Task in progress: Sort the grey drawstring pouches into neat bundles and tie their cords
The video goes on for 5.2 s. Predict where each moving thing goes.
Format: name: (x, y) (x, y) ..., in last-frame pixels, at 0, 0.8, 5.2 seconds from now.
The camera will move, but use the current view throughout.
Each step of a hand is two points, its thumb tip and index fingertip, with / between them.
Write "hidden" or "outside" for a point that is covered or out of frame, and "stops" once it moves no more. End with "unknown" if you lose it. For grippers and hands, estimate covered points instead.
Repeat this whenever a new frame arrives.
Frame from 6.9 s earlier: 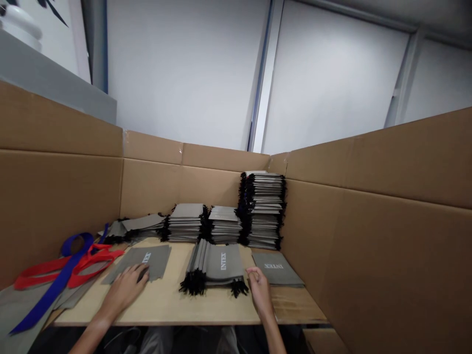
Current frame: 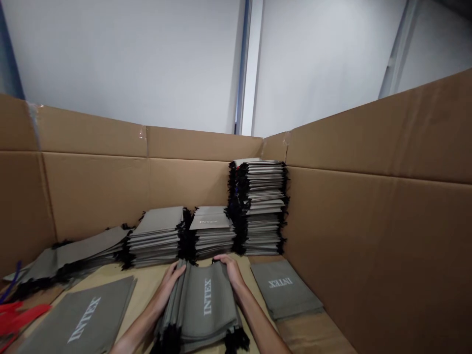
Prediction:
bundle of grey pouches with black cords: (201, 303) (197, 315) (205, 301)
left hand: (182, 264)/(183, 259) (176, 252)/(186, 257) unknown
right hand: (216, 248)/(215, 253) outside/(197, 290) (238, 271)/(228, 266)

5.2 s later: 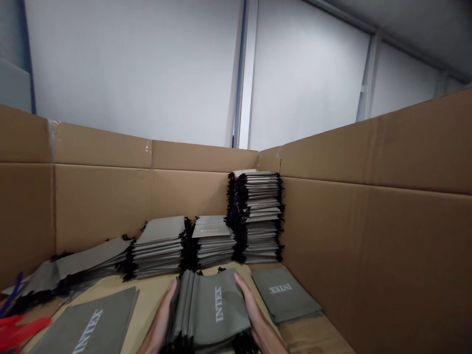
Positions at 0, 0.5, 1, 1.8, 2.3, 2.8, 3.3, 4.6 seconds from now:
right hand: (241, 278)/(231, 275) (238, 288)/(231, 277) (234, 279)/(228, 274) (231, 282)/(229, 268) (227, 286)/(232, 267) stops

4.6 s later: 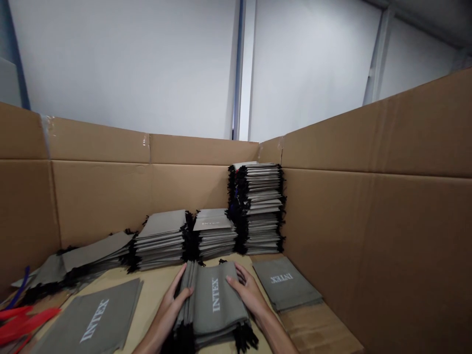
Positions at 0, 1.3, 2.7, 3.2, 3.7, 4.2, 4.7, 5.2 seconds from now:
right hand: (227, 276)/(230, 262) (218, 314)/(210, 314) (218, 315)/(210, 312) (219, 319)/(210, 308) (216, 317)/(209, 305) (219, 319)/(208, 306) (221, 315)/(209, 305) (220, 314)/(210, 304)

